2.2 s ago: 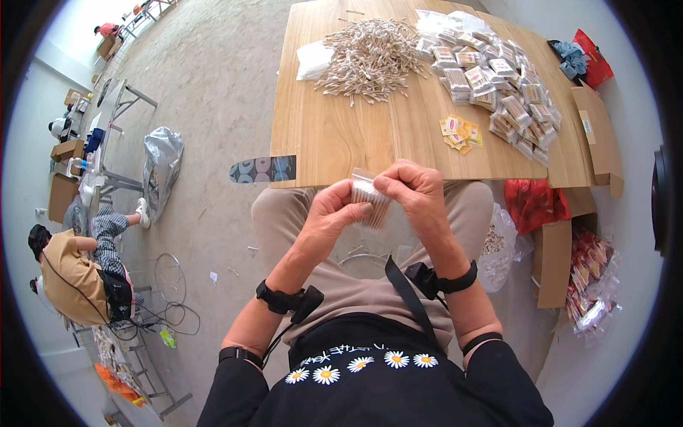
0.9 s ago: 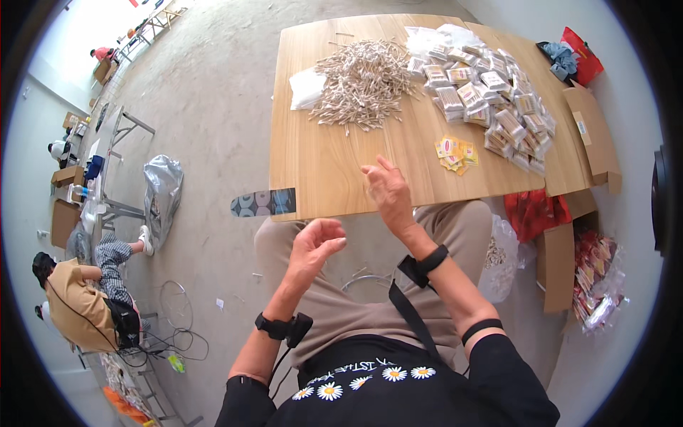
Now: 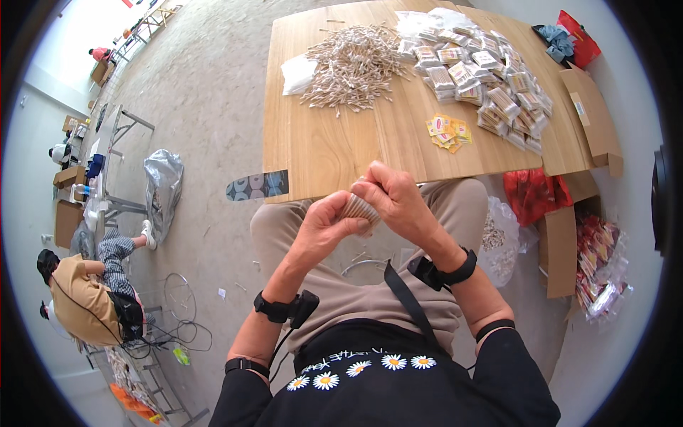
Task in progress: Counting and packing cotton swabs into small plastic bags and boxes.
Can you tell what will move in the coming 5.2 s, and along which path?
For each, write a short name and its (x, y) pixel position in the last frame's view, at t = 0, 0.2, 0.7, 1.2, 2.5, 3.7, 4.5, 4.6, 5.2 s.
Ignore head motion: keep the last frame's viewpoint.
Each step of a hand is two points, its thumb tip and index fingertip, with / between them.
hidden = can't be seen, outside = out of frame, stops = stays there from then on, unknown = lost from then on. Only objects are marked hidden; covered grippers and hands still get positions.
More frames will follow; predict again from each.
small plastic bag filled with cotton swabs: (362, 209) (366, 209) (364, 199) (379, 164) hidden hidden hidden hidden hidden
empty clear plastic bag: hidden hidden hidden hidden (298, 76) (249, 214) (223, 195) (224, 194) (236, 194)
left hand: (366, 220)/(367, 211) (364, 211)/(367, 209) (354, 205)/(358, 207) (343, 201)/(343, 191) (291, 85)/(283, 88) (255, 224)/(251, 217) (230, 192)/(229, 198) (229, 192)/(229, 197) (244, 202)/(242, 200)
right hand: (357, 186)/(372, 191) (363, 180)/(375, 188) (357, 195)/(367, 193) (363, 168)/(366, 156) (389, 173)/(401, 180) (270, 220)/(275, 221) (291, 207)/(286, 180) (291, 207)/(286, 180) (251, 199)/(259, 202)

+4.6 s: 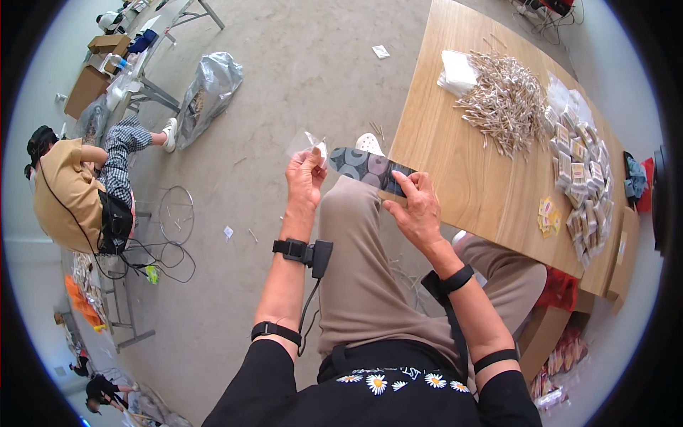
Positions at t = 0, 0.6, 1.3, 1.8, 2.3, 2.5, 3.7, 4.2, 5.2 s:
empty clear plastic bag: (307, 147) (349, 169) (305, 157) (353, 179) (366, 178) (363, 186) (365, 208) stops
left hand: (316, 149)/(311, 154) (359, 186)/(354, 180) (311, 156)/(306, 166) (364, 190)/(354, 186) (368, 190)/(369, 198) (367, 190)/(373, 202) (370, 223)/(366, 210) (366, 215)/(363, 208) (367, 212)/(364, 203)
right hand: (388, 206)/(398, 175) (367, 185)/(371, 191) (392, 191)/(398, 194) (372, 190)/(374, 185) (378, 195)/(380, 203) (382, 194)/(384, 207) (382, 214)/(392, 209) (380, 225)/(377, 221) (382, 223)/(380, 222)

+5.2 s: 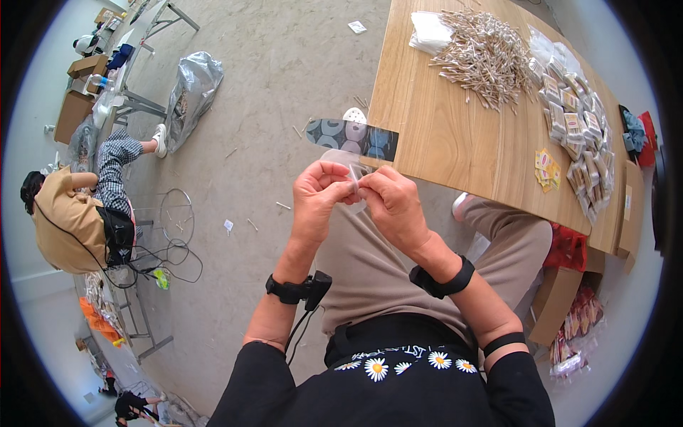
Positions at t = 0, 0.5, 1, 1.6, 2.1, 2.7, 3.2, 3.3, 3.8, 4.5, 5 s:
empty clear plastic bag: (345, 175) (344, 174) (346, 179) (349, 174) (341, 169) (334, 166) (321, 158) (319, 156) (287, 135) (288, 132) (292, 128)
left hand: (349, 180)/(345, 172) (350, 182)/(343, 170) (355, 182)/(344, 173) (355, 177)/(345, 169) (361, 185)/(353, 171) (363, 185)/(354, 175) (334, 176)/(331, 174) (332, 171)/(325, 172) (298, 133)/(292, 136) (298, 128)/(293, 135) (304, 128)/(297, 132)
right hand: (366, 190)/(365, 189) (368, 187)/(369, 180) (359, 197)/(363, 193) (367, 180)/(374, 186) (364, 179)/(371, 185) (372, 179)/(367, 169) (349, 169)/(351, 166) (347, 165)/(349, 162) (396, 160)/(399, 161) stops

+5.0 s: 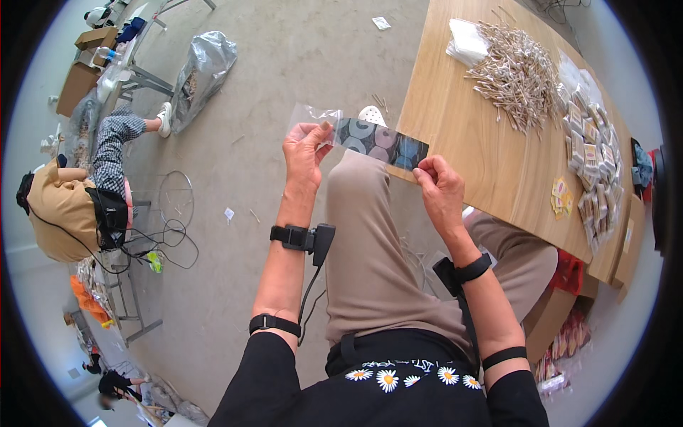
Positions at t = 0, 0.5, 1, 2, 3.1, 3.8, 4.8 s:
empty clear plastic bag: (315, 124) (332, 130) (357, 134) (360, 140) stops
left hand: (327, 124)/(318, 128) (348, 127)/(336, 122) (376, 135)/(363, 129) (364, 157)/(352, 150) (453, 196)/(463, 165) unknown
right hand: (418, 171)/(423, 171) (418, 170)/(422, 171) (423, 181)/(426, 179) (436, 119)/(437, 118) (476, 162)/(478, 160) (504, 136)/(501, 133) (493, 169)/(495, 167)

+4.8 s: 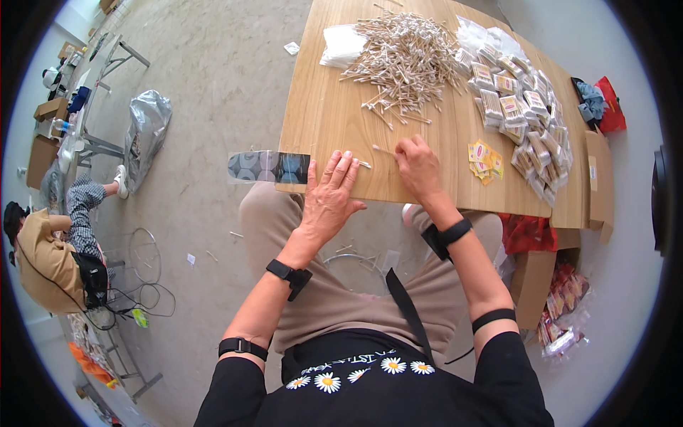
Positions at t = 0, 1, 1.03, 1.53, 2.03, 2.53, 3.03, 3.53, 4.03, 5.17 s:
left hand: (361, 207)/(356, 163) (364, 207)/(359, 161) (364, 207)/(359, 161) (364, 209)/(359, 161) (366, 207)/(360, 159) (377, 213)/(371, 153) (371, 217)/(368, 159) unknown
right hand: (397, 157)/(399, 154) (376, 147)/(379, 145) (379, 141)/(383, 138) (396, 128)/(395, 124) (388, 146)/(390, 143) (384, 147)/(386, 147) (390, 144)/(391, 140) (377, 150)/(377, 150) (387, 139)/(388, 137) (399, 116)/(400, 114)

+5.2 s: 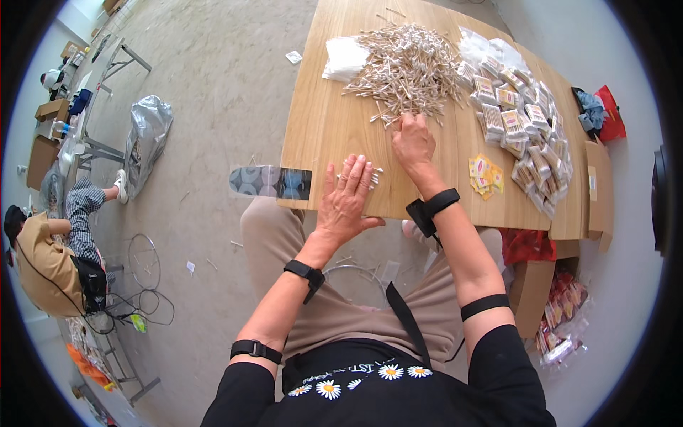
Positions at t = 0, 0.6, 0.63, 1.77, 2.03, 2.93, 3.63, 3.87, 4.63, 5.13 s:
right hand: (400, 129)/(401, 127) (388, 151)/(388, 150) (387, 151)/(387, 150) (403, 144)/(399, 143) (385, 149)/(385, 148) (408, 149)/(412, 148) (412, 143)/(415, 143) (395, 125)/(402, 126) (392, 140)/(389, 139) (394, 135)/(392, 130)

